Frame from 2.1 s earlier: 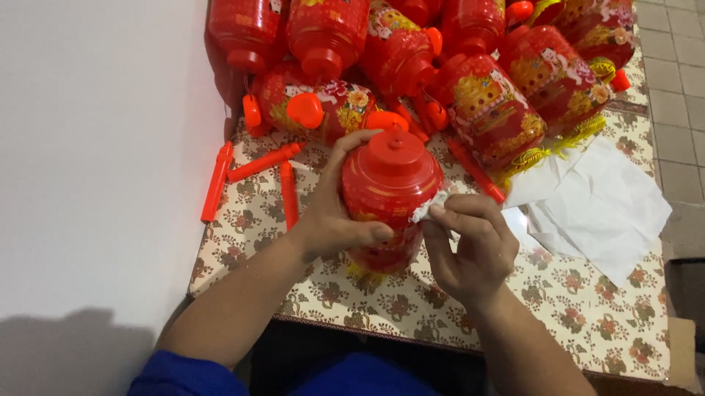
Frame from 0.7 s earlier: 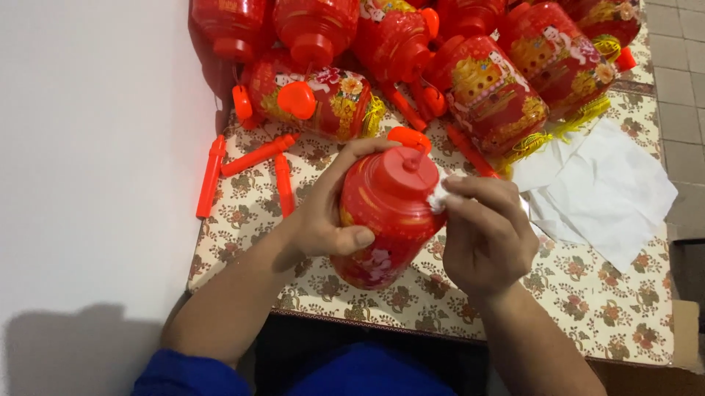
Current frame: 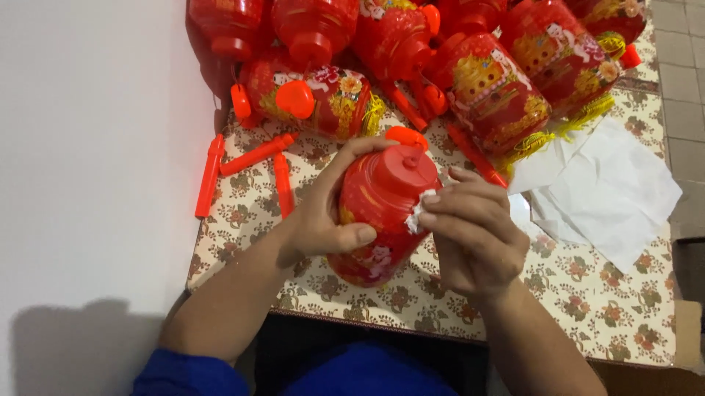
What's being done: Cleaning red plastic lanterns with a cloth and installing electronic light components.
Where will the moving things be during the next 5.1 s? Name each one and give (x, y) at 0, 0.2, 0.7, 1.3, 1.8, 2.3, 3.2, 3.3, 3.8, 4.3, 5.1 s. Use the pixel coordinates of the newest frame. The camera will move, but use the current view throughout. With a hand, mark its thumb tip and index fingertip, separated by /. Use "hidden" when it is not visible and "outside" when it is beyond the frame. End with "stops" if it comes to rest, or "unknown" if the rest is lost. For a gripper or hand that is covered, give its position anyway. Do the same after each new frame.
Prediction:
red plastic lantern: (384, 213) (387, 213) (382, 213) (384, 212) (382, 211) (381, 213) (377, 205) (376, 203) (377, 198) (385, 213) (383, 211)
crumpled white wiping tissue: (420, 212) (422, 208) (438, 192) (436, 196) (435, 200) (438, 189) (436, 185) (435, 184) (433, 187) (424, 200) (426, 203)
left hand: (385, 249)/(402, 149) (382, 243)/(397, 145) (376, 236)/(391, 138) (382, 240)/(399, 141) (373, 235)/(392, 140) (373, 235)/(392, 139) (374, 227)/(384, 134) (372, 225)/(380, 131) (371, 214)/(378, 126) (381, 238)/(394, 145) (384, 243)/(392, 143)
right hand: (429, 216)/(419, 221) (433, 210)/(420, 215) (448, 193)/(443, 189) (448, 185)/(432, 182) (450, 194)/(437, 192) (451, 183)/(441, 183) (452, 200)/(437, 188) (452, 198)/(434, 180) (445, 203)/(443, 180) (447, 215)/(429, 198) (446, 209)/(428, 203)

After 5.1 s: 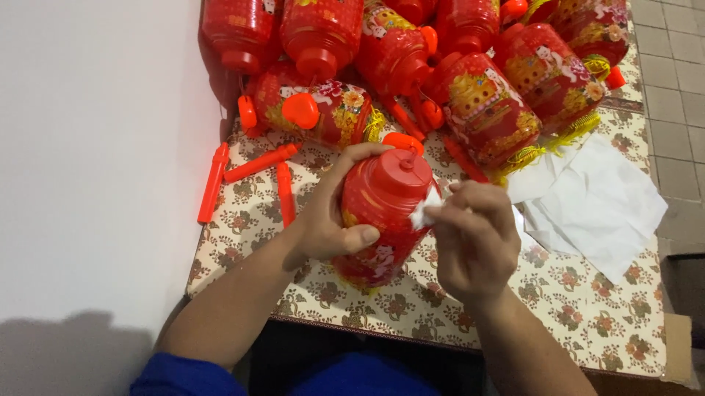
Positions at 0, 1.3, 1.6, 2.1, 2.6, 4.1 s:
crumpled white wiping tissue: (425, 209) (442, 200) (443, 197) (427, 221) (439, 182) (427, 199)
right hand: (444, 215)/(428, 209) (455, 204)/(444, 194) (456, 203)/(443, 191) (440, 219)/(432, 222) (457, 202)/(442, 178) (442, 211)/(426, 195)

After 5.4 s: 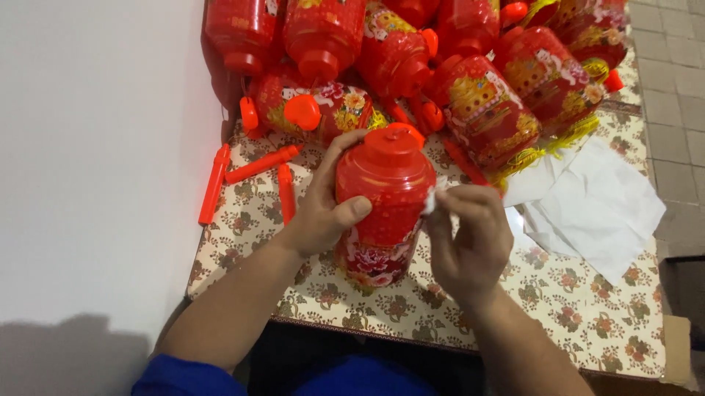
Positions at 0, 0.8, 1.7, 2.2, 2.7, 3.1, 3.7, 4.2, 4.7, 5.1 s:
red plastic lantern: (382, 206) (386, 206) (389, 206) (388, 188) (391, 197) (386, 203) (387, 205) (379, 202) (374, 199) (371, 198)
crumpled white wiping tissue: (433, 198) (441, 196) (444, 195) (419, 220) (450, 193) (426, 220) (447, 190) (410, 217) (394, 232) (390, 235)
left hand: (373, 206)/(375, 135) (386, 233)/(373, 138) (400, 252)/(388, 151) (402, 242)/(380, 144) (391, 250)/(387, 154) (382, 234)/(388, 150) (381, 229)/(381, 137) (372, 191)/(370, 129) (368, 175)/(371, 130) (348, 158)/(359, 122)
right hand: (441, 203)/(438, 195) (441, 205)/(443, 198) (450, 209)/(446, 201) (420, 227)/(418, 222) (455, 204)/(448, 202) (431, 226)/(432, 223) (445, 204)/(443, 195) (414, 224)/(415, 220) (397, 233)/(396, 236) (402, 242)/(399, 245)

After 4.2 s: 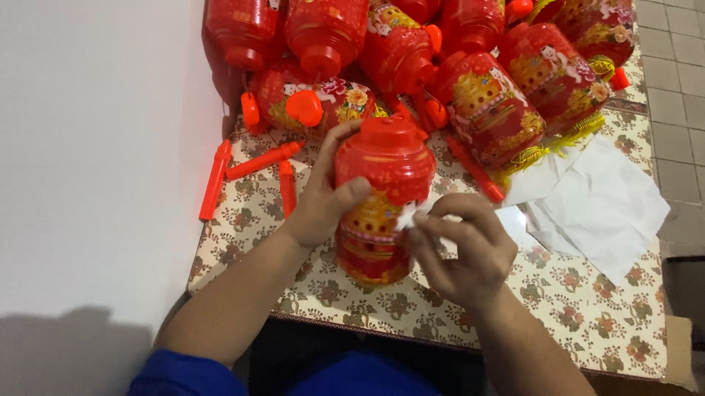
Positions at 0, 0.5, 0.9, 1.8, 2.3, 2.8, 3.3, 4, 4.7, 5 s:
red plastic lantern: (381, 199) (376, 196) (373, 195) (389, 219) (385, 211) (392, 219) (388, 219) (377, 203) (366, 204) (359, 210)
crumpled white wiping tissue: (412, 215) (396, 229) (392, 233) (445, 190) (439, 203) (445, 204) (444, 197) (420, 183) (412, 176) (406, 201)
left hand: (374, 188)/(371, 125) (370, 172)/(373, 125) (349, 154)/(361, 118) (383, 230)/(401, 153) (379, 221)/(396, 148) (385, 239)/(402, 159) (380, 235)/(400, 156) (365, 194)/(378, 133) (308, 141)/(385, 155) (310, 151)/(384, 172)
right hand: (416, 222)/(417, 217) (399, 231)/(398, 233) (403, 239)/(400, 243) (460, 195)/(448, 193) (447, 213)/(443, 203) (454, 208)/(445, 198) (452, 204)/(446, 193) (430, 219)/(426, 180) (405, 266)/(422, 181) (407, 275)/(416, 206)

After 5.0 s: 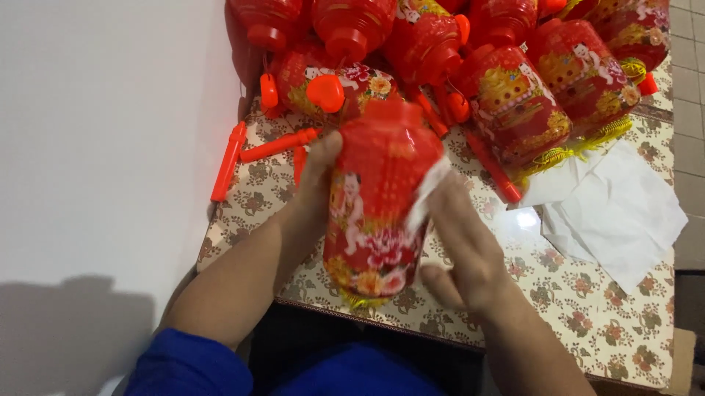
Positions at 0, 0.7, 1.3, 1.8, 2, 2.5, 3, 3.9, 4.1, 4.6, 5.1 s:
red plastic lantern: (381, 199) (405, 198) (407, 196) (407, 188) (409, 190) (408, 188) (408, 198) (403, 198) (408, 209) stops
crumpled white wiping tissue: (427, 194) (461, 163) (455, 173) (446, 174) (461, 160) (455, 165) (452, 184) (458, 198) (470, 183) (458, 196) (454, 195)
left hand: (337, 135)/(407, 162) (398, 218)/(404, 122) (407, 223)/(400, 128) (410, 205)/(405, 121) (410, 207)/(410, 125) (408, 204)/(407, 124) (404, 212)/(412, 130) (393, 209)/(401, 123) (400, 203)/(415, 129) (401, 218)/(417, 137) (389, 204)/(406, 130)
right hand: (423, 269)/(438, 199) (440, 225)/(470, 149) (447, 229)/(459, 163) (444, 234)/(454, 171) (448, 217)/(468, 155) (442, 217)/(461, 167) (446, 240)/(455, 190) (452, 204)/(460, 200) (475, 194)/(470, 179) (465, 217)/(457, 186) (457, 252)/(452, 194)

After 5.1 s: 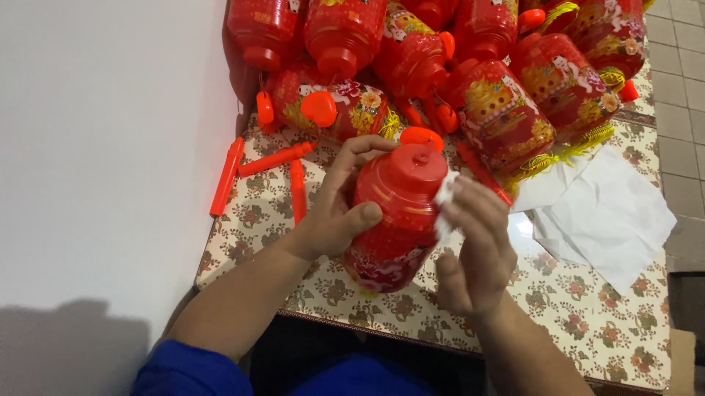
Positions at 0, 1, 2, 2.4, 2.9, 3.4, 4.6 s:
red plastic lantern: (397, 216) (398, 209) (377, 194) (391, 210) (400, 220) (404, 220) (381, 190)
crumpled white wiping tissue: (444, 204) (443, 194) (429, 192) (444, 208) (450, 199) (450, 206) (403, 235)
left hand: (382, 214)/(397, 144) (379, 194)/(397, 141) (322, 154)/(365, 113) (351, 175)/(385, 134) (387, 205)/(413, 153) (392, 215)/(412, 156) (330, 156)/(364, 113)
right hand: (449, 258)/(442, 203) (435, 252)/(440, 196) (435, 227)/(429, 198) (444, 217)/(452, 211) (466, 215)/(449, 208) (461, 226)/(451, 203) (406, 241)/(401, 239)

